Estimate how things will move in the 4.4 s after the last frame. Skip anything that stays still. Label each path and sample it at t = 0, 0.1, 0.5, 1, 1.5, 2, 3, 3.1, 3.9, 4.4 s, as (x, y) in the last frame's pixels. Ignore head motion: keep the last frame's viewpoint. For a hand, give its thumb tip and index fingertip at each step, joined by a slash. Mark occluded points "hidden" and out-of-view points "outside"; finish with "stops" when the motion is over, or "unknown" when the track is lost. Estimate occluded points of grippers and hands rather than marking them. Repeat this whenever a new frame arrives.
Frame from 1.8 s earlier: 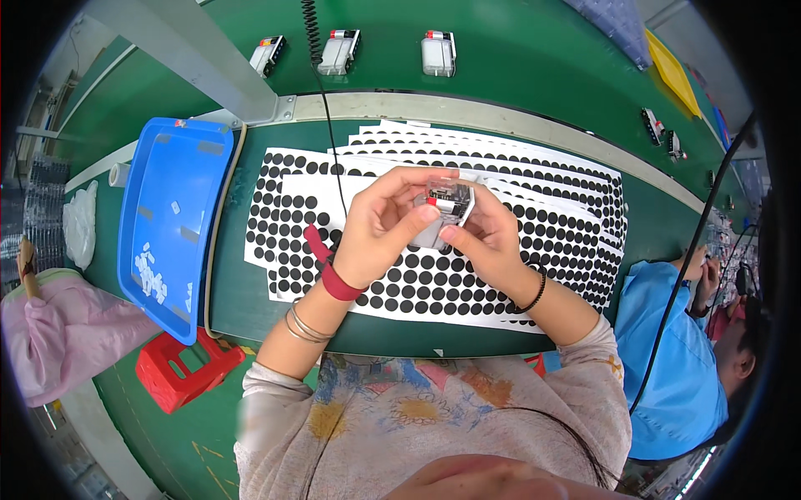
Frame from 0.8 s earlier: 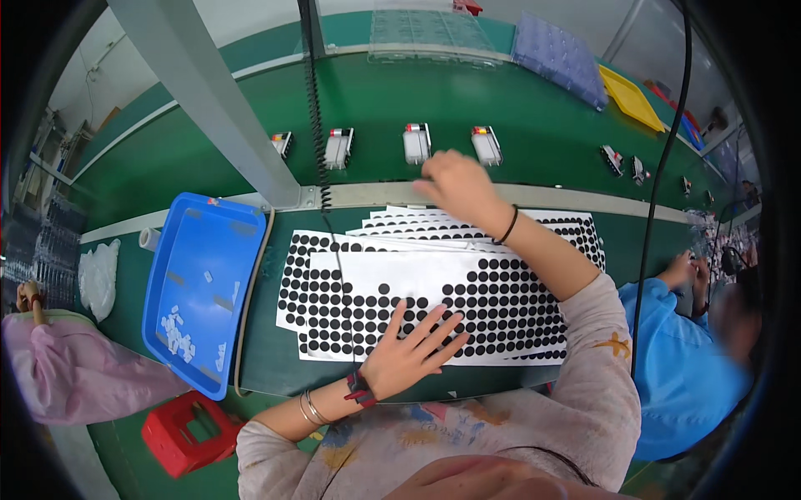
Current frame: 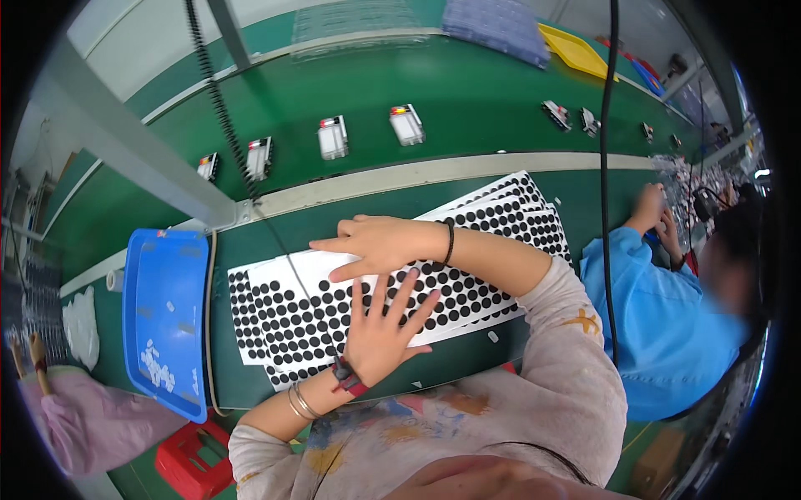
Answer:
clear plastic device with red-tipped battery: (556, 115) (556, 115) (554, 112) (441, 118) (354, 276) (367, 292) (366, 289) (363, 287) (331, 259) (335, 271)
left hand: (428, 352)/(441, 297) (430, 358)/(439, 298) (431, 359)/(438, 298) (333, 277)/(329, 263) (328, 289)/(323, 278) (324, 292)/(318, 285) (344, 259)/(320, 238) (346, 261)/(320, 239) (346, 274)/(325, 225) (328, 273)/(331, 250)
right hand: (338, 275)/(325, 250) (356, 227)/(352, 215) (553, 114)/(557, 103) (485, 122)/(474, 101) (374, 229)/(364, 221) (364, 240)/(351, 239) (359, 249)/(351, 240) (359, 247)/(354, 236) (369, 256)/(375, 234) (361, 294)/(359, 253)

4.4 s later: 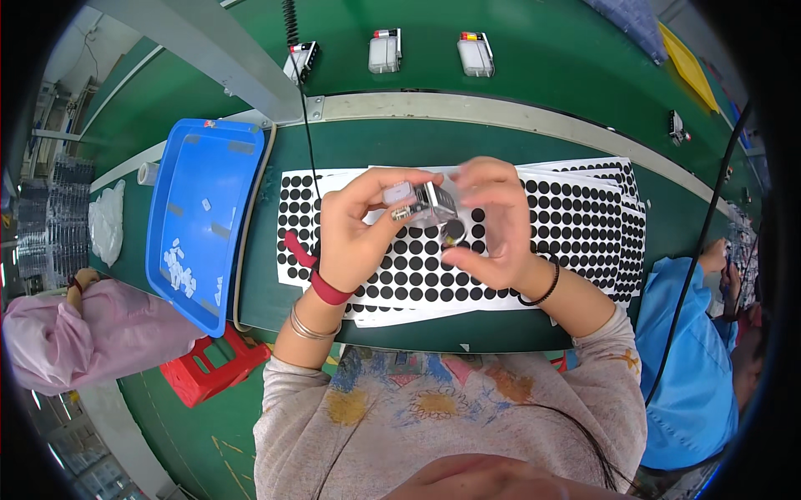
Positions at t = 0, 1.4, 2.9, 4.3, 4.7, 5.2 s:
clear plastic device with red-tipped battery: (423, 205) (454, 193) (469, 212) (537, 62) (512, 49) (512, 49)
clear plastic device with red-tipped battery: (676, 126) (676, 126) (676, 126) (676, 126) (668, 118) (714, 124)
left hand: (414, 205)/(426, 178) (447, 217)/(425, 194) (465, 233)/(447, 174) (454, 235)/(465, 202) (441, 229)/(437, 228) (439, 218)/(438, 212)
right hand: (446, 239)/(464, 192) (441, 208)/(455, 165) (471, 220)/(454, 190) (535, 39)/(546, 42) (648, 109)/(655, 109) (616, 77)/(630, 72)

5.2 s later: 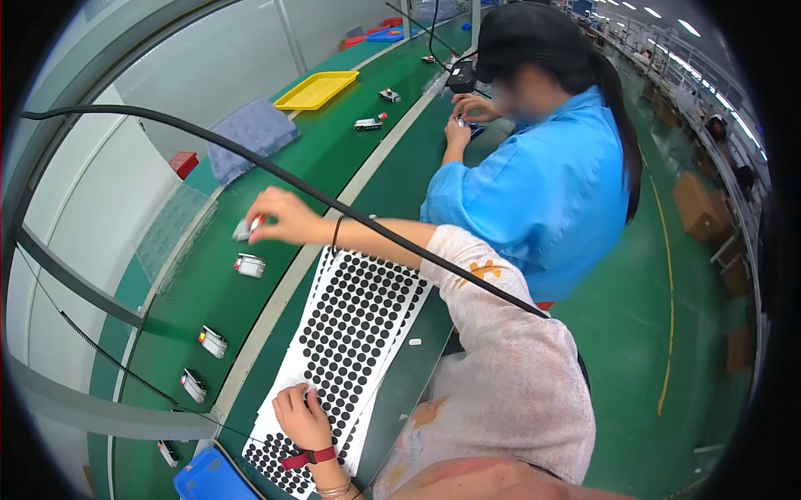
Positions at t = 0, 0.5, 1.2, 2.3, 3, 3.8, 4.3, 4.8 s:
clear plastic device with red-tipped battery: (247, 229) (331, 385) (314, 398) (295, 397) (281, 404) (280, 392) (281, 394) (282, 386)
left hand: (311, 393)/(306, 392) (304, 396)/(291, 383) (304, 394)/(293, 398) (313, 388)/(277, 376) (296, 403)/(280, 399) (303, 396)/(281, 399) (291, 399)/(274, 397) (293, 394)/(284, 393)
right hand: (255, 243)/(256, 226) (280, 371)/(291, 393) (285, 371)/(292, 390) (280, 350)/(271, 376) (314, 407)/(285, 394) (302, 399)/(283, 379) stops

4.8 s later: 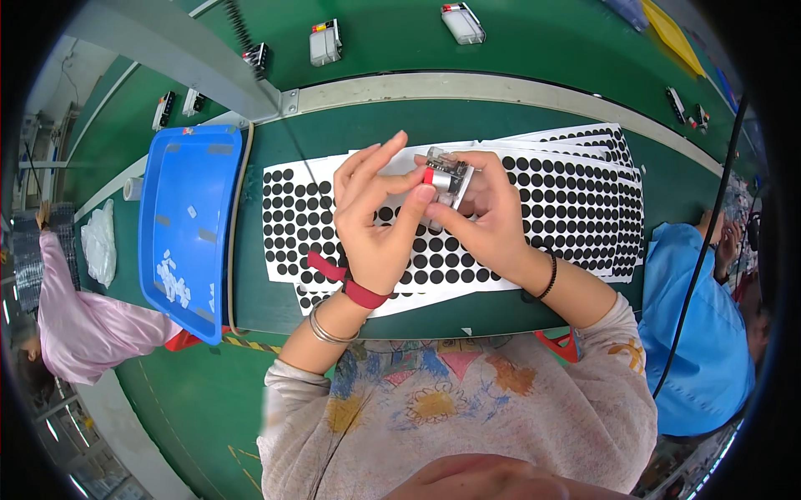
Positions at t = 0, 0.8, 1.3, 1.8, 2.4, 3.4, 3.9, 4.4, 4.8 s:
clear plastic device with red-tipped battery: (446, 181) (472, 126) (497, 36) stops
clear plastic device with red-tipped battery: (676, 104) (676, 104) (676, 104) (669, 101) (534, 37) (460, 242) (445, 233) (438, 212) (427, 210)
left hand: (427, 192)/(419, 178) (450, 206)/(431, 145) (450, 223)/(450, 218) (453, 227)/(455, 217) (461, 223)/(462, 213) (439, 199)/(419, 155) (436, 200)/(402, 143) (438, 206)/(441, 175) (421, 210)/(425, 173)
right hand: (428, 209)/(443, 161) (485, 100)/(478, 84) (582, 38)/(596, 30) (677, 112)/(680, 111) (632, 43)/(620, 23) (450, 163)/(432, 171) (448, 173)/(435, 169) (466, 161)/(453, 151) (432, 228)/(410, 152)

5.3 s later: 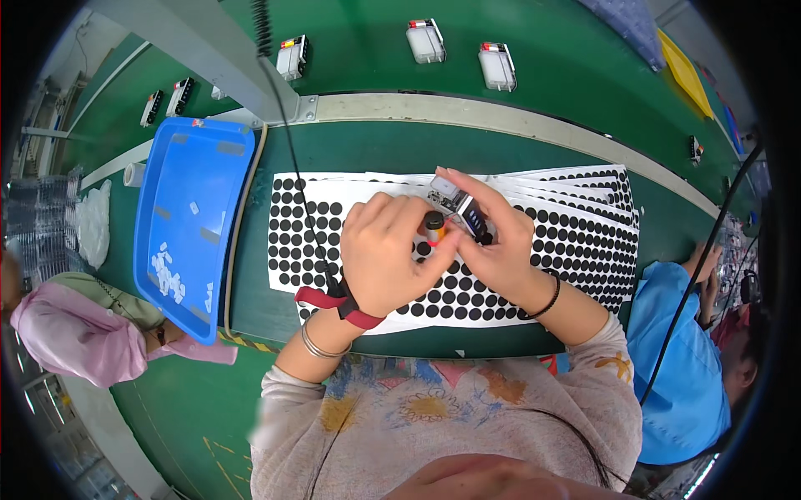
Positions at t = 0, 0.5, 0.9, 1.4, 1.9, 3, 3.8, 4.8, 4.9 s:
clear plastic device with red-tipped battery: (458, 210) (443, 205) (445, 204) (447, 203) (448, 207) (454, 226) (542, 69) (510, 62) (510, 62)
left hand: (454, 234)/(426, 217) (436, 222)/(441, 199) (433, 216)/(438, 200) (424, 208)/(410, 192) (439, 213)/(423, 185) (449, 241)/(437, 205) (493, 267)/(503, 222) (469, 292)/(481, 257) (462, 290)/(477, 253)
right hand: (448, 222)/(453, 171) (442, 228)/(438, 174) (444, 221)/(445, 168) (444, 224)/(451, 175) (440, 232)/(452, 182) (448, 248)/(448, 203) (542, 49)/(555, 35) (443, 297)/(414, 258) (442, 300)/(413, 260)

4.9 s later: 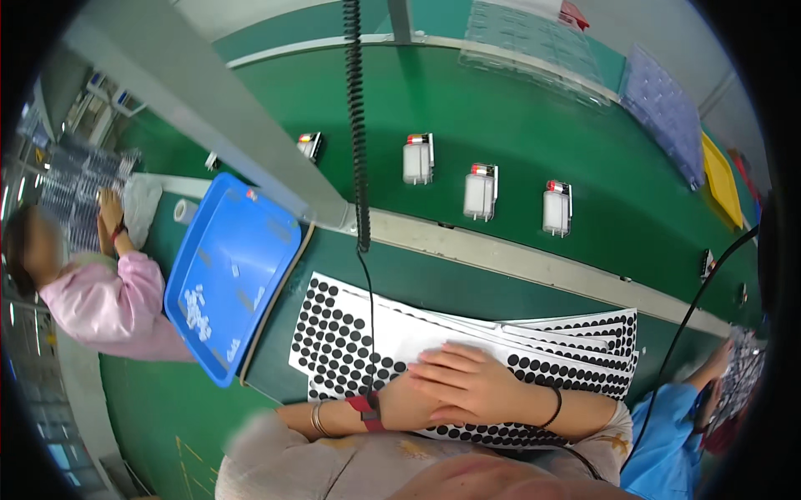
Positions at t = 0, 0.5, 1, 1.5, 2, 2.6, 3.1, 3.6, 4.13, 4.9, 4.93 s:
clear plastic device with red-tipped battery: (707, 262) (707, 262) (705, 271) (692, 259) (450, 457) (479, 428) (470, 418) (452, 401) (459, 401) (427, 361) (430, 363)
left hand: (454, 406)/(475, 378) (451, 411)/(475, 388) (455, 408)/(483, 387) (460, 382)/(477, 370) (466, 387)/(477, 363) (470, 375)/(489, 360) (458, 352)/(459, 346) (455, 373)/(449, 365) (461, 382)/(456, 374) (434, 369)/(439, 336) (441, 382)/(443, 335)
right hand: (431, 416)/(416, 380) (469, 364)/(467, 330) (712, 267)/(721, 262) (698, 248)/(702, 244) (488, 425)/(462, 424) (516, 384)/(492, 399) (517, 388)/(487, 397) (492, 365)/(467, 375) (486, 360)/(464, 365) (463, 359)/(457, 347) (467, 357)/(461, 344)

